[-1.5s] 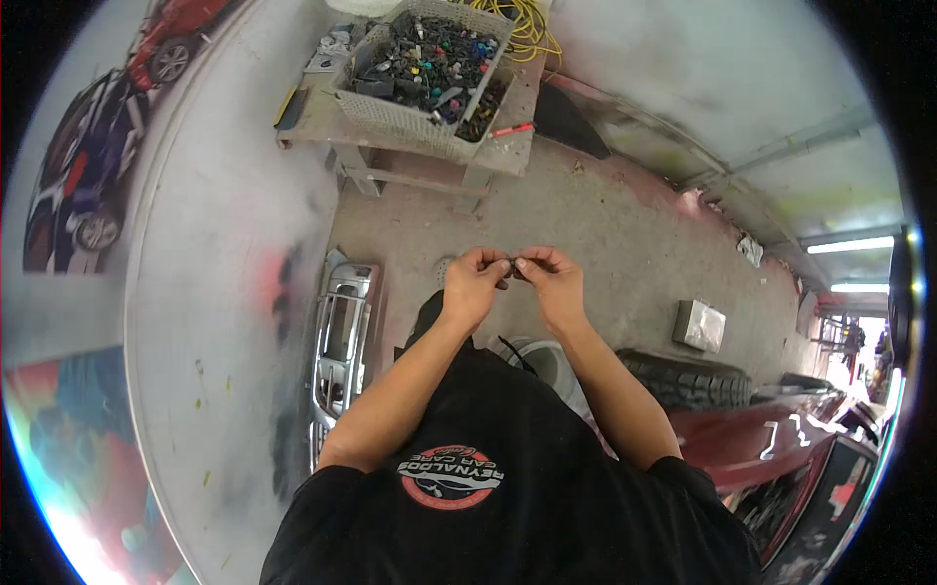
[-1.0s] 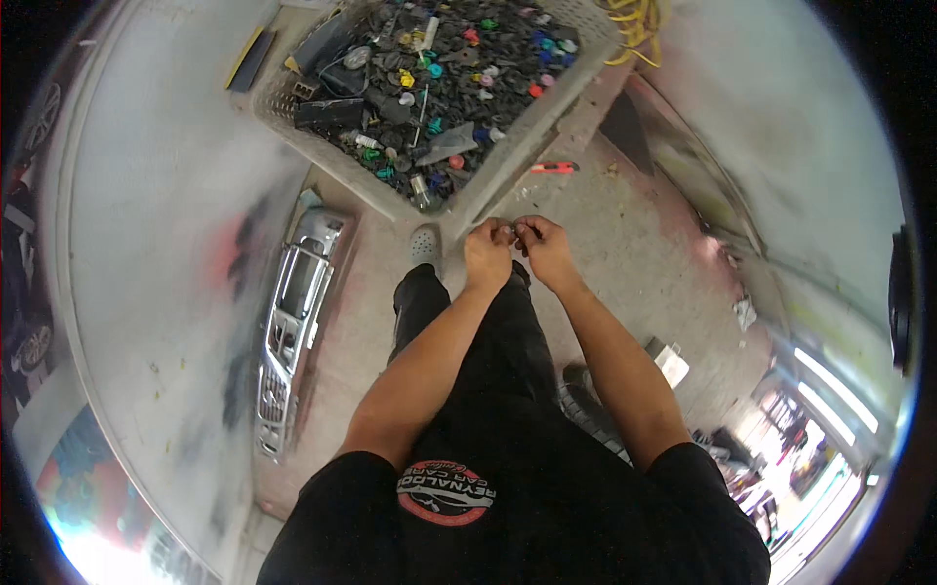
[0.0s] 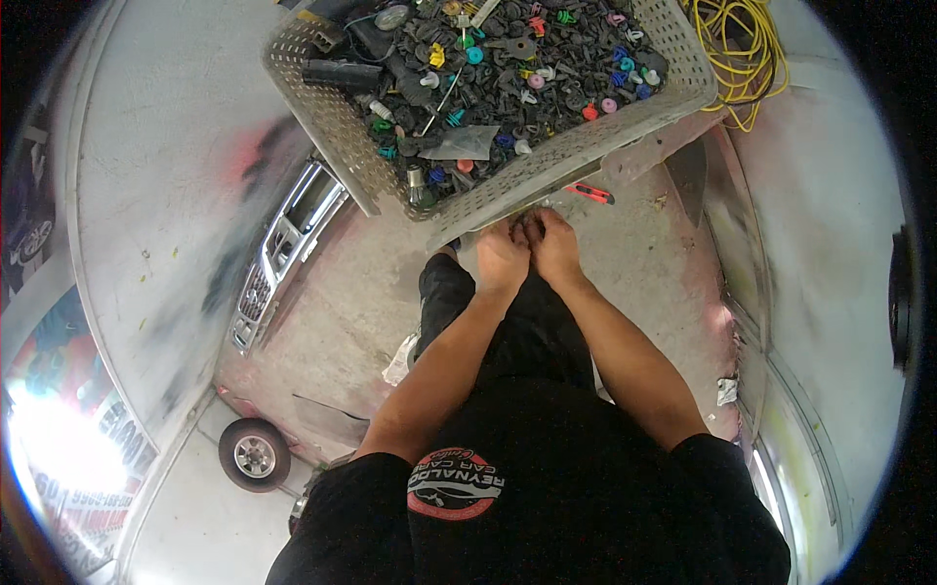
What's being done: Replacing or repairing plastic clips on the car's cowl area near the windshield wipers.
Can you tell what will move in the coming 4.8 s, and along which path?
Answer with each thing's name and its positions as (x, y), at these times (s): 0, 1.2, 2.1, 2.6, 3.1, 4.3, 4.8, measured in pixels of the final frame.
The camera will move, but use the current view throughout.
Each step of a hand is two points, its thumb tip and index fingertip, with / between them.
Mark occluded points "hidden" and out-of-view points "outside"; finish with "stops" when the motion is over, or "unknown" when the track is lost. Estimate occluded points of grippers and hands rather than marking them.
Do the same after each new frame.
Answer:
small black plastic clip: (524, 222) (506, 338) (417, 428) (558, 497) hidden hidden hidden
small dark screw: hidden (498, 334) (386, 399) hidden hidden hidden hidden
left hand: (513, 225)/(513, 214) (488, 328)/(488, 322) (366, 402)/(371, 392) (526, 518)/(531, 522) (624, 547)/(631, 550) outside outside
right hand: (531, 221)/(532, 217) (508, 353)/(512, 326) (418, 439)/(410, 409) (572, 503)/(565, 490) (628, 542)/(626, 538) outside outside

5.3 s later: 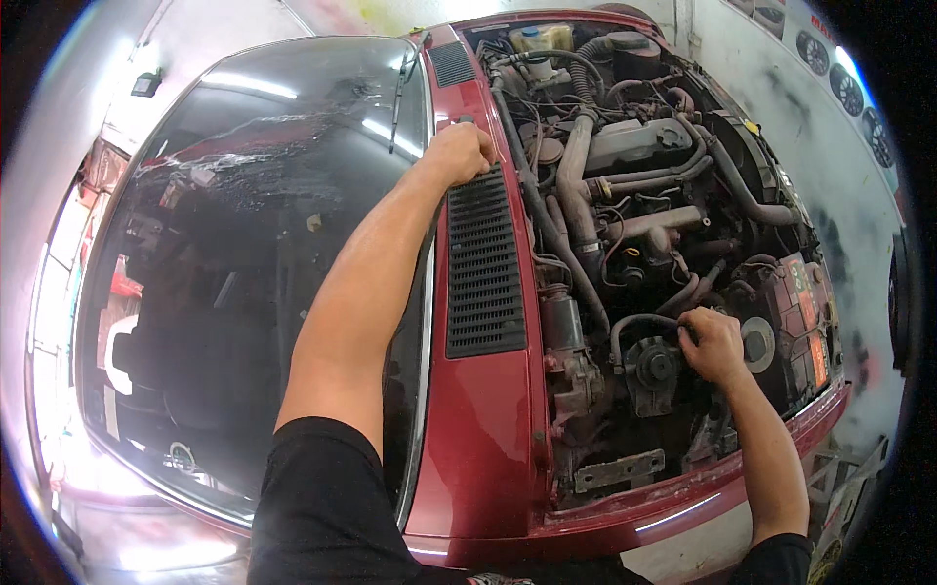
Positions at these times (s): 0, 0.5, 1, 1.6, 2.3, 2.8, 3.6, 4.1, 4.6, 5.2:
left hand: (488, 170)/(488, 162) (487, 169)/(488, 160) (491, 170)/(486, 159) (483, 161)/(485, 155) (485, 170)/(482, 156) (476, 161)/(473, 151) (473, 164)/(472, 160) (467, 169)/(484, 170) (498, 179)/(493, 179) (498, 160)/(469, 147)

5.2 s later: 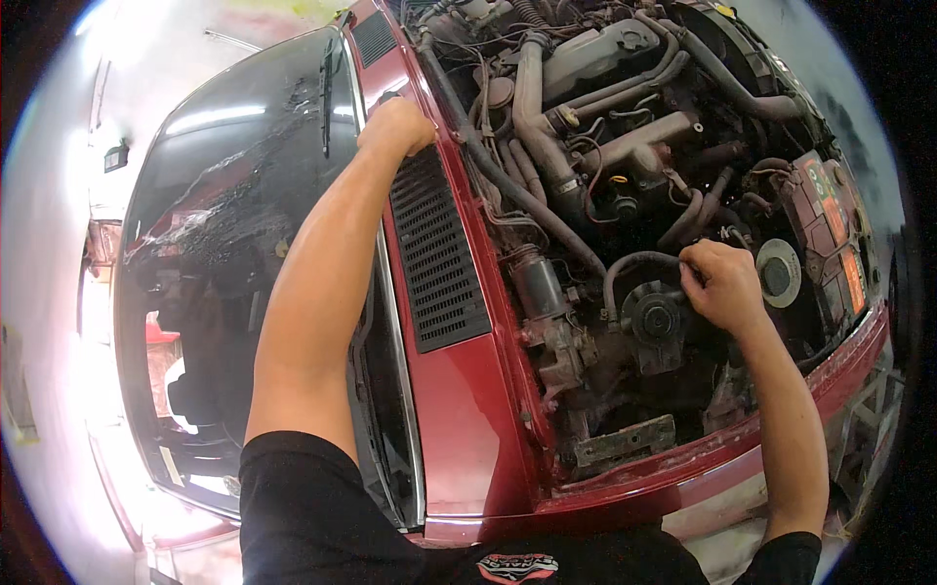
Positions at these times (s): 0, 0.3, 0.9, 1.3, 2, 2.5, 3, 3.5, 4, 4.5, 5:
left hand: (437, 127)/(404, 123) (430, 139)/(425, 144) (353, 125)/(346, 138) (542, 446)/(539, 418) unknown
right hand: (688, 270)/(690, 261) (689, 269)/(691, 261) (686, 263)/(689, 255) (670, 296)/(675, 265) unknown

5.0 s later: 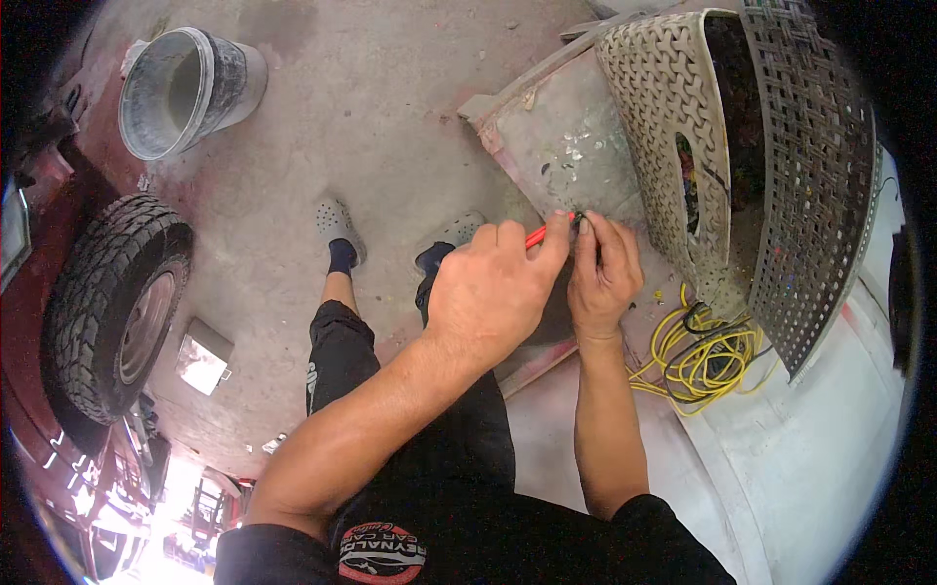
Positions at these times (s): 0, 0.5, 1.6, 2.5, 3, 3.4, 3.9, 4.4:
red utility knife: (537, 235) (544, 240) (545, 240) (542, 239) (543, 239) (540, 237) (448, 320) outside
small black plastic clip: (580, 218) (583, 219) (585, 223) (585, 220) (584, 220) (582, 220) (485, 362) outside
left hand: (525, 269)/(558, 216) (530, 272)/(562, 223) (535, 271)/(566, 225) (530, 271)/(560, 223) (533, 270)/(561, 222) (527, 269)/(556, 222) (439, 340)/(442, 326) (308, 450)/(314, 443)
right hand: (582, 225)/(590, 215) (585, 225)/(592, 214) (584, 228)/(591, 217) (582, 224)/(590, 212) (582, 224)/(590, 214) (581, 223)/(589, 213) (507, 366)/(494, 360) outside

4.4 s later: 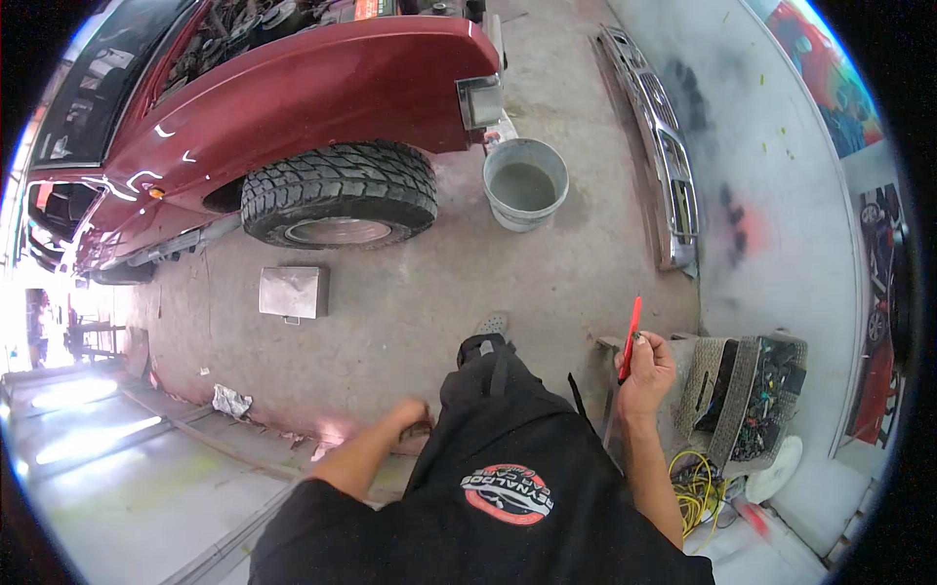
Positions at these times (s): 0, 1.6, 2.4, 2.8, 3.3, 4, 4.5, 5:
red utility knife: (631, 336) (647, 344) (642, 377) (645, 385) (652, 392) (651, 386) (643, 383) (652, 391)
small black plastic clip: (637, 336) hidden (653, 397) (662, 390) stops
left hand: (438, 408)/(442, 410) (420, 436)/(436, 430) (653, 361)/(651, 373) (643, 387)/(639, 383) (639, 398)/(645, 389) (647, 390)/(643, 387) (638, 387)/(639, 379) (634, 402)/(648, 385)
right hand: (643, 337)/(639, 336) (655, 344)/(650, 335) (654, 397)/(653, 397) (660, 394)/(664, 391) stops

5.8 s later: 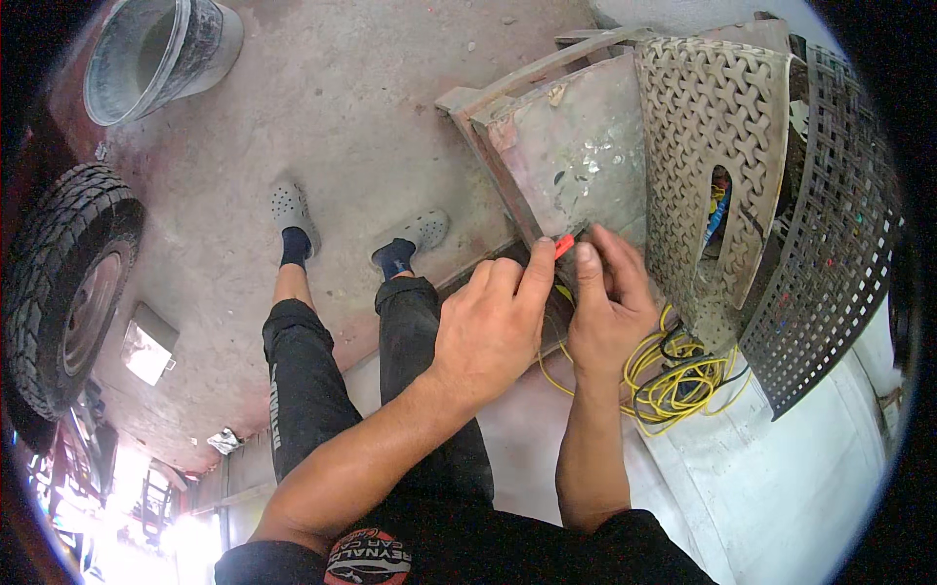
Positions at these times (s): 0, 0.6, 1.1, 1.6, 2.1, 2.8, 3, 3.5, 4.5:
left hand: (530, 291)/(544, 240) (530, 298)/(535, 256) (527, 305)/(537, 256) (529, 307)/(529, 255) (534, 308)/(534, 258) (534, 311)/(537, 253) (535, 314)/(537, 255) (537, 313)/(535, 255) (547, 322)/(542, 257)

